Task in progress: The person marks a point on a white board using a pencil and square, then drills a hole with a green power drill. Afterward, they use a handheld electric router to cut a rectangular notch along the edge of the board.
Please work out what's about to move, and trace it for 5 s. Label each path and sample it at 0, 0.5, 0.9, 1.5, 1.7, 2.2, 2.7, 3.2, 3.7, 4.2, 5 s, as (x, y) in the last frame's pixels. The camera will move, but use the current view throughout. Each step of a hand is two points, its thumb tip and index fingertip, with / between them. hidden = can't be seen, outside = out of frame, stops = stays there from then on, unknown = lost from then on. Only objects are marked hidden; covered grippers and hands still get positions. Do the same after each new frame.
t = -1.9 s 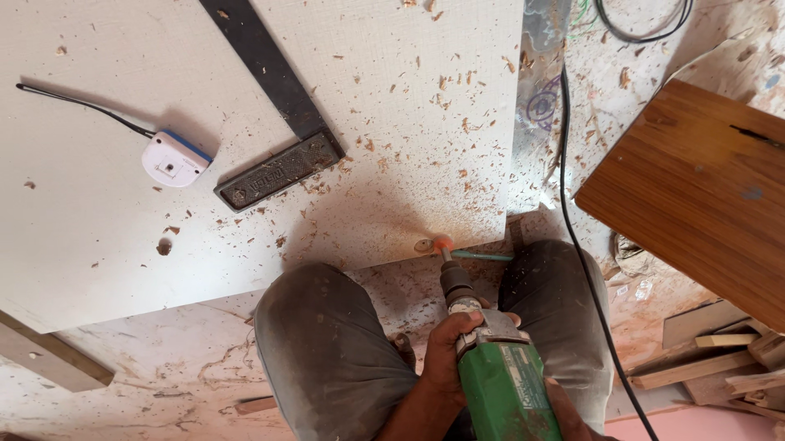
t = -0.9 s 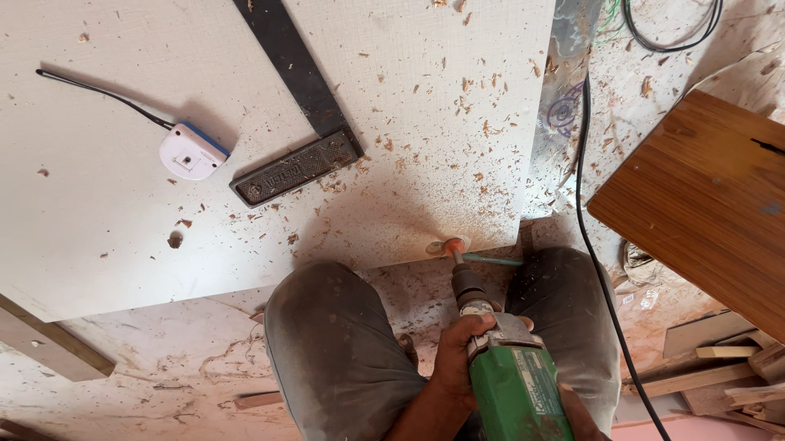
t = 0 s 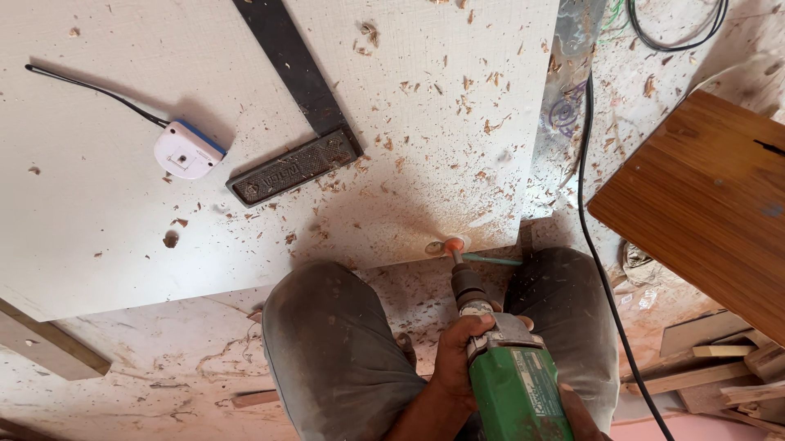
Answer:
green power drill: (507, 364) (506, 362) (507, 362) (507, 360) (506, 358) (506, 356) (505, 355) (504, 356) (503, 356) (505, 353) (511, 393)
left hand: (484, 318)/(526, 324) (483, 319)/(526, 322) (484, 319)/(528, 321) (483, 317)/(529, 320) (482, 318)/(528, 318) (482, 314)/(527, 316) (481, 315)/(526, 314) (479, 316)/(526, 315) (477, 318)/(510, 305) (477, 316)/(509, 302) (492, 333)/(525, 332)

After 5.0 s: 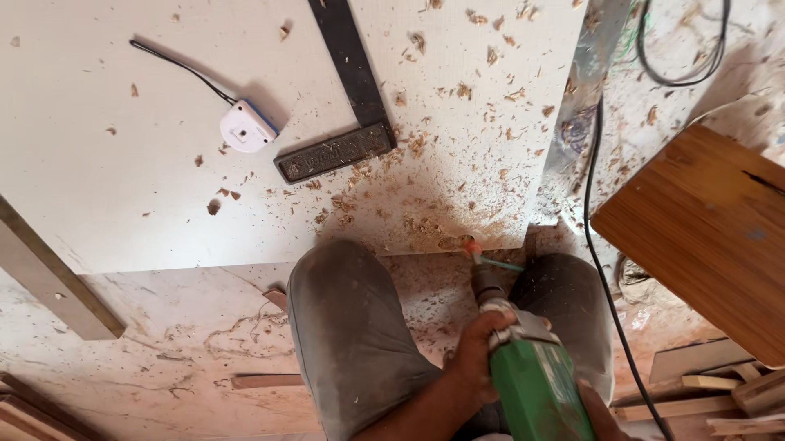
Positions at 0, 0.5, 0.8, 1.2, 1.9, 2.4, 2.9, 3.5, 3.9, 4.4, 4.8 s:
green power drill: (526, 361) (554, 422) outside outside outside outside stops
handheld electric cutter with wooden base plate: (705, 233) (705, 233) (705, 233) (705, 233) (705, 233) (705, 233) (721, 207) (733, 184) (764, 222) (671, 284) (507, 230)
left hand: (507, 313)/(536, 317) (542, 350)/(549, 333) (560, 370)/(554, 329) (493, 243)/(431, 212) (487, 117)/(463, 52) (475, 130)/(454, 70) (475, 124)/(452, 62) (536, 201)/(527, 148) (400, 224)/(366, 172) (413, 229)/(388, 185) (410, 222)/(373, 179)

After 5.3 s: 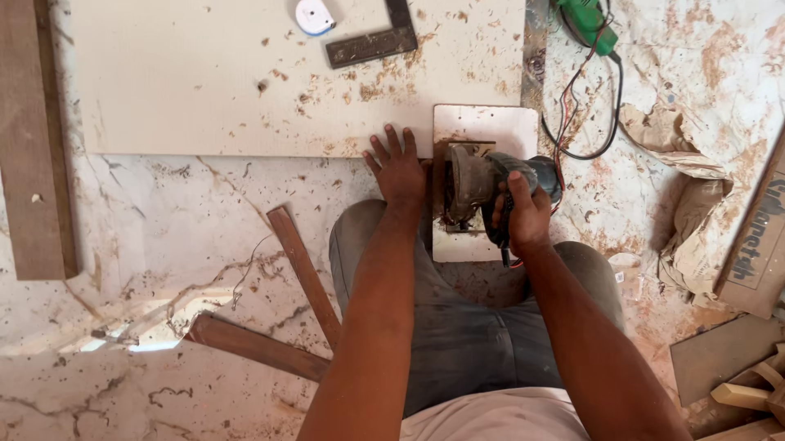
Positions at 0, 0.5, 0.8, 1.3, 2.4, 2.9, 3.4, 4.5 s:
handheld electric cutter with wooden base plate: (487, 183) (468, 183) (469, 175) (472, 169) (470, 153) (472, 150) (472, 160) (489, 198)
right hand: (518, 173)/(506, 188) (518, 172)/(508, 187) (516, 168)/(507, 182) (515, 163)/(508, 178) (514, 144)/(506, 162) (514, 138)/(508, 154) (515, 141)/(507, 159) (547, 173)/(533, 189)

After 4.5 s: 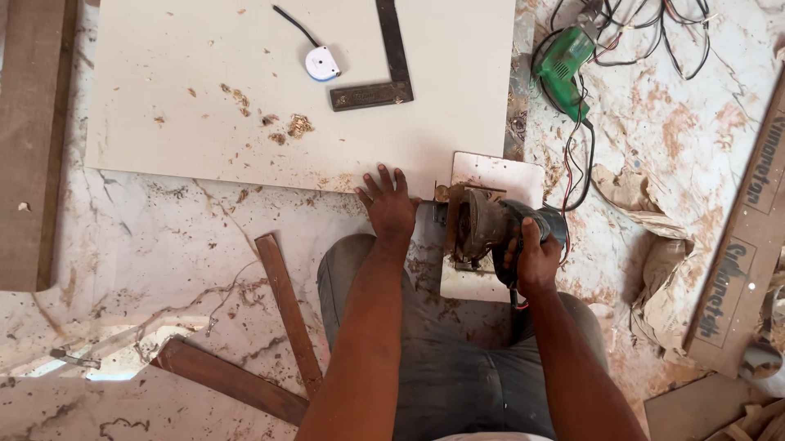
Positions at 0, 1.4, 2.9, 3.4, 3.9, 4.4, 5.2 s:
handheld electric cutter with wooden base plate: (493, 225) (492, 215) (490, 203) (494, 203) (507, 204) (488, 222) (477, 212)
left hand: (418, 200)/(397, 170) (417, 199)/(394, 169) (414, 197)/(391, 167) (414, 201)/(391, 170) (410, 222)/(392, 192) (407, 220)/(391, 198) (387, 211)/(364, 195)
right hand: (530, 219)/(517, 234) (528, 208)/(517, 221) (525, 190)/(516, 206) (524, 188)/(518, 205) (530, 187)/(522, 204) (507, 207)/(502, 222) (503, 196)/(495, 213)

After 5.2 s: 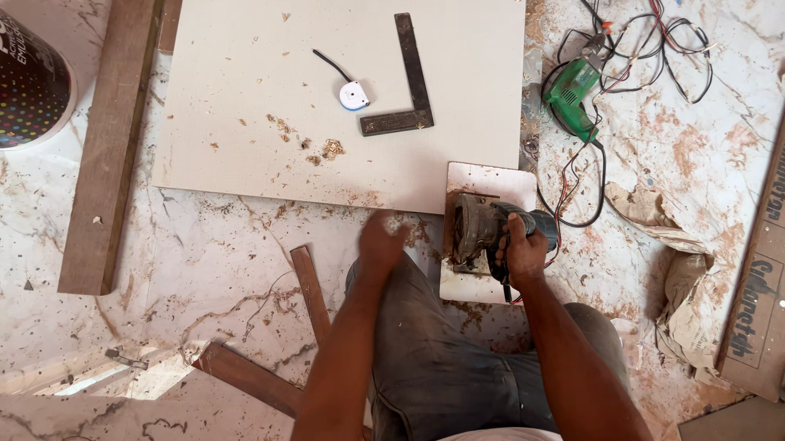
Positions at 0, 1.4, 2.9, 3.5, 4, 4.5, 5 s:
handheld electric cutter with wooden base plate: (489, 230) (485, 216) (488, 218) (487, 214) (488, 233) (488, 223) (489, 215)
left hand: (405, 230)/(385, 216) (346, 326)/(307, 263) (349, 323)/(311, 259) stops
right hand: (513, 215)/(507, 231) (515, 198)/(509, 215) (519, 200)/(513, 218) (520, 195)/(514, 213) (520, 219)/(513, 238) (520, 208)/(514, 225) (521, 196)/(515, 213)

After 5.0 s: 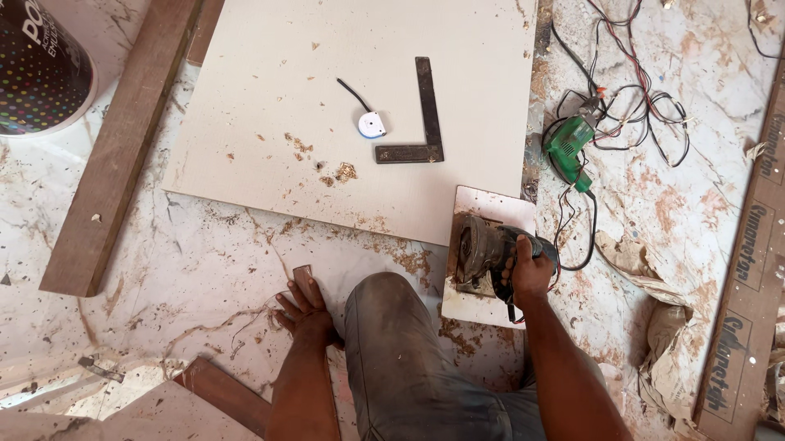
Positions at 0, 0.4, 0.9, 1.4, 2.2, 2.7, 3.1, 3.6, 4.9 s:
handheld electric cutter with wooden base plate: (489, 254) (489, 251) (487, 264) (489, 263) (492, 251) (490, 270) (491, 259) stops
right hand: (521, 237)/(514, 254) (521, 233)/(514, 251) (521, 248)/(514, 265) (524, 248)/(516, 266) (525, 232)/(517, 251) (526, 254)/(517, 271) (526, 242)/(518, 260) (527, 232)/(519, 252) (528, 236)/(520, 256)

